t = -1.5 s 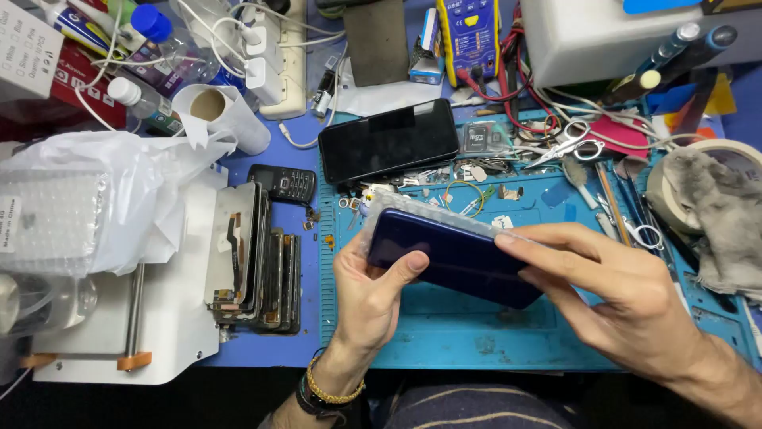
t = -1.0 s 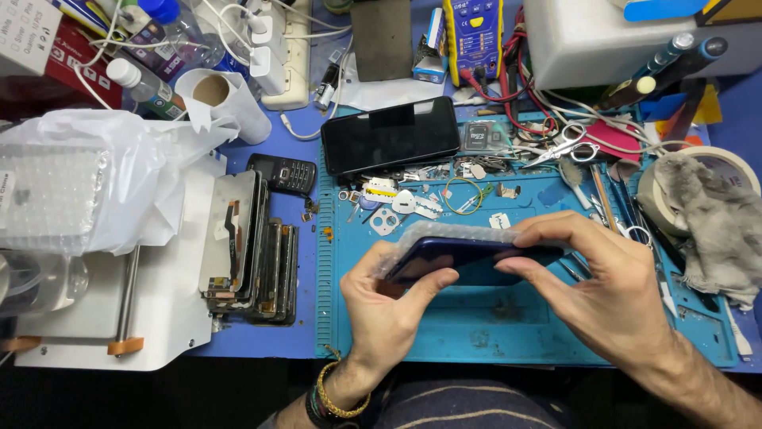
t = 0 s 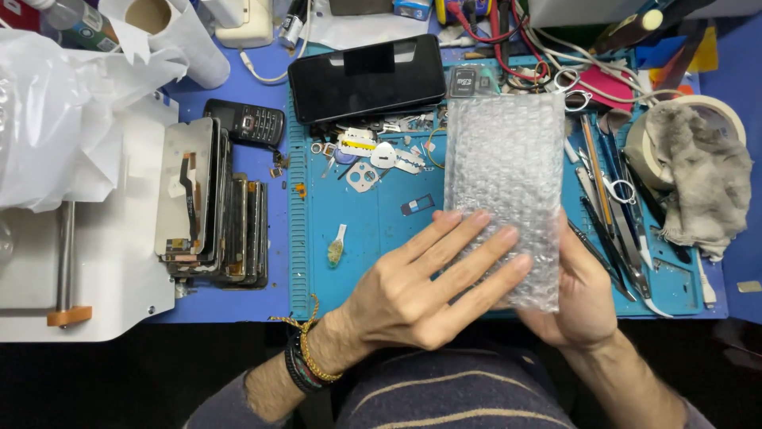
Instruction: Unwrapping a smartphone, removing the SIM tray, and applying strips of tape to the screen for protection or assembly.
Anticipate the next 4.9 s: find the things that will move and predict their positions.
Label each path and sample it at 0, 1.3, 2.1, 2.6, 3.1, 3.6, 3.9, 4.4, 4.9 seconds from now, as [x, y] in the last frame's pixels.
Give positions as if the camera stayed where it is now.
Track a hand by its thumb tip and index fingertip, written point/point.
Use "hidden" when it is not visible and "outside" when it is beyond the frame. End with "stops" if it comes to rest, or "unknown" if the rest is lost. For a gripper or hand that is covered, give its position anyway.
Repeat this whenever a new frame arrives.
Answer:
dark blue smartphone: hidden hidden [469, 282] [445, 248] [526, 244] [520, 220] [501, 219] [487, 217] [462, 243]
bubble wrap pouch: [504, 200] [482, 195] [463, 211] [432, 144] [368, 162] [406, 234] [424, 255] [409, 285] [409, 285]
left hand: [497, 295]/[520, 253] [493, 273]/[487, 247] [496, 185]/[477, 174] [356, 138]/[380, 110] [293, 113]/[304, 124] [370, 174]/[365, 151] [386, 195]/[390, 178] [431, 240]/[435, 219] [427, 246]/[428, 253]
right hand: [560, 214]/[501, 190] [638, 215]/[473, 190] [480, 255]/[462, 209] [472, 287]/[451, 225] [552, 307]/[540, 236] [541, 288]/[544, 207] [521, 282]/[516, 213] [504, 280]/[501, 221] [511, 255]/[495, 239]

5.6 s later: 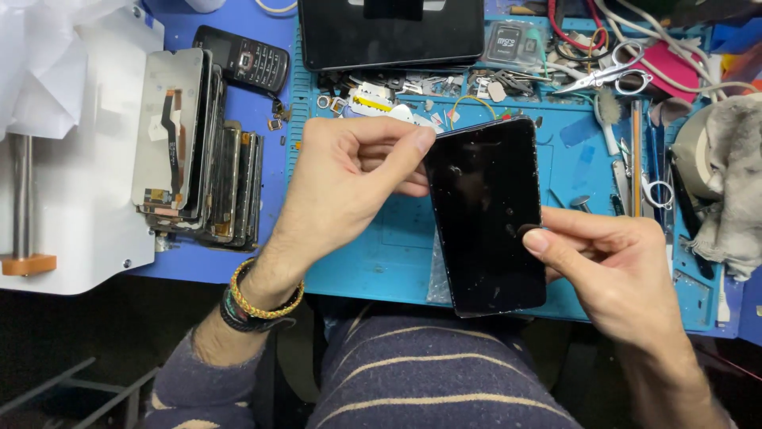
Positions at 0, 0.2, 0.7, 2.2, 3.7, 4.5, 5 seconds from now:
dark blue smartphone: [486, 217] [489, 220] [487, 197] [517, 105] [406, 241] [417, 226] [403, 220]
left hand: [426, 139]/[438, 141] [431, 144]/[438, 143] [420, 108]/[435, 132] [529, 224]/[538, 216] [386, 233]/[383, 222] [401, 229]/[393, 203] [407, 233]/[409, 223]
right hand: [536, 236]/[533, 211] [536, 236]/[529, 212] [538, 212]/[528, 188] [560, 132]/[549, 116] [427, 261]/[438, 228] [443, 232]/[462, 209] [454, 236]/[447, 211]

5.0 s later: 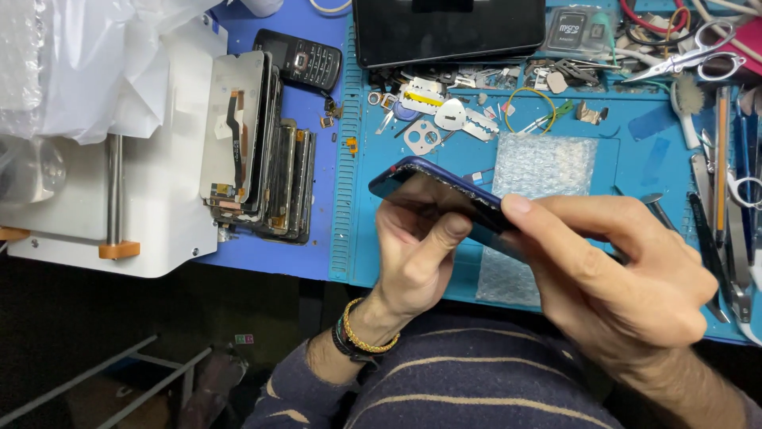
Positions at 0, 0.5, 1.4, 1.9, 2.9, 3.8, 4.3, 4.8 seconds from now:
dark blue smartphone: [464, 209] [453, 211] [489, 222] [539, 228] [570, 174] [494, 219] [484, 224] [478, 228]
left hand: [467, 222]/[467, 213] [471, 230]/[462, 204] [487, 238]/[481, 212] [534, 252]/[520, 214] [494, 209]/[479, 183] [467, 225]/[448, 212] [467, 240]/[449, 222] [479, 242]/[464, 224]
right hand: [518, 226]/[517, 199] [509, 244]/[515, 220] [519, 291]/[563, 206] [636, 204]/[657, 208] [648, 222]/[681, 206] [574, 234]/[615, 213] [539, 225]/[557, 186] [516, 245]/[519, 194]

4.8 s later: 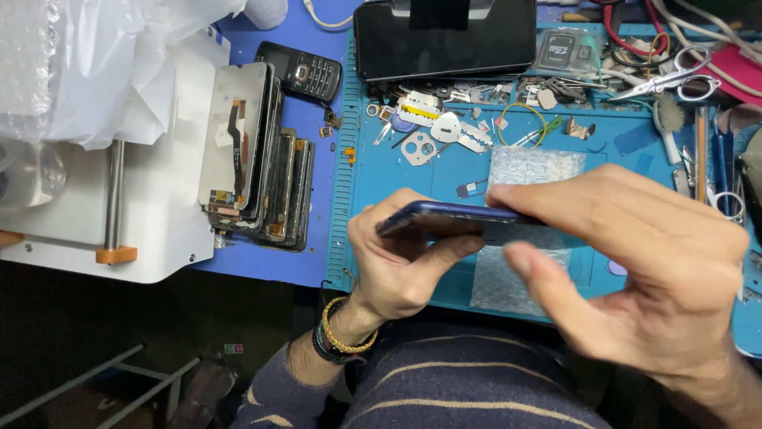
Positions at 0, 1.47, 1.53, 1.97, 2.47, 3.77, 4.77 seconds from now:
dark blue smartphone: [470, 223] [515, 241] [514, 240] [555, 253] [451, 282] [375, 265] [394, 165]
blue SIM tray: [472, 189] [472, 189] [472, 189] [472, 189] [472, 189] [475, 194] [508, 225]
left hand: [471, 239]/[456, 221] [522, 266]/[509, 240] [519, 265]/[507, 238] [540, 282]/[526, 253] [435, 299]/[432, 270] [352, 262]/[330, 247] [374, 160]/[340, 113]
right hand: [506, 236]/[510, 186] [562, 206]/[549, 192] [561, 205]/[545, 193] [610, 202]/[595, 215] unknown

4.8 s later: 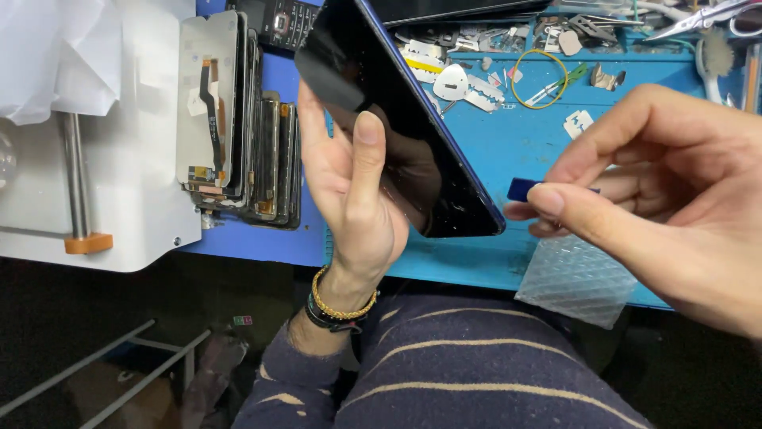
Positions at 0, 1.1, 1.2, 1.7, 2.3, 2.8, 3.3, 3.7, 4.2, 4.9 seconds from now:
dark blue smartphone: [399, 125] [394, 132] [393, 135] [391, 131] [375, 119] [378, 115] [445, 150] [577, 221] [454, 219] [490, 249]
blue SIM tray: [533, 191] [527, 216] [530, 215] [517, 215] [504, 138] hidden hidden hidden hidden hidden
left hand: [375, 119]/[332, 64] [385, 146]/[290, 75] [387, 152]/[292, 75] [396, 160]/[301, 83] [356, 128]/[286, 88] [350, 124]/[285, 85] [410, 180]/[331, 136] [519, 274]/[532, 203] [449, 227]/[458, 161] [496, 241]/[509, 182]
right hand: [548, 187]/[569, 175] [525, 227]/[539, 210] [527, 232]/[538, 216] [530, 225]/[540, 216] [503, 156]/[552, 117] [460, 200]/[514, 165] [558, 152]/[617, 78] [699, 174]/outside outside outside

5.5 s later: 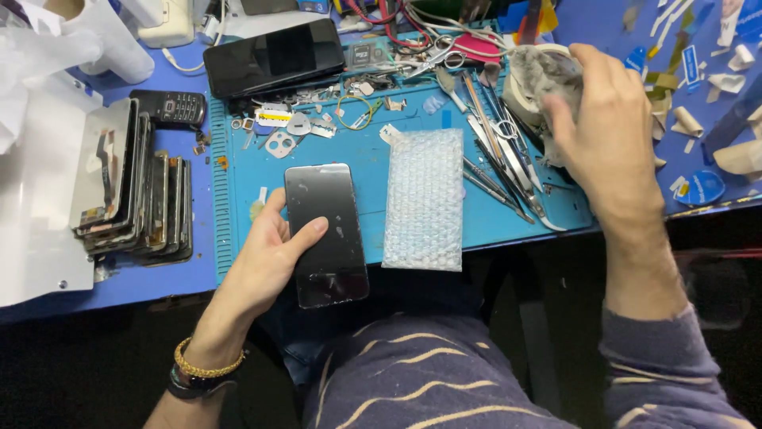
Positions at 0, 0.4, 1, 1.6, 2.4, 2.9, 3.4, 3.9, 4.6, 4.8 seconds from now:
dark blue smartphone: [326, 235] [313, 224] [313, 222] [309, 195] stops
gray cleaning cloth: [550, 81] [582, 54] [535, 20] [535, 20] [535, 20] [594, 105] [548, 55] [501, 79] stops
roll of masking tape: [538, 81] [538, 81] [513, 82] [538, 30] outside outside [655, 60] [401, 162] [413, 249] [439, 243]
left hand: [323, 222]/[323, 191] [314, 215]/[297, 188] [312, 225]/[262, 162] [306, 193]/[276, 144] [481, 148]/[483, 92] [569, 71]/[585, 53] [525, 8]/outside [371, 223]/[338, 162] [339, 332]/[306, 330] [310, 307]/[266, 296]
right hand: [547, 104]/[568, 67] [628, 42]/[613, 25] [511, 91]/[513, 62] [529, 82]/[538, 59] [635, 28]/[653, 1] [695, 48]/[710, 6] [660, 110]/[636, 116] [417, 211]/[421, 196] [398, 291]/[376, 258] [404, 277]/[392, 265]

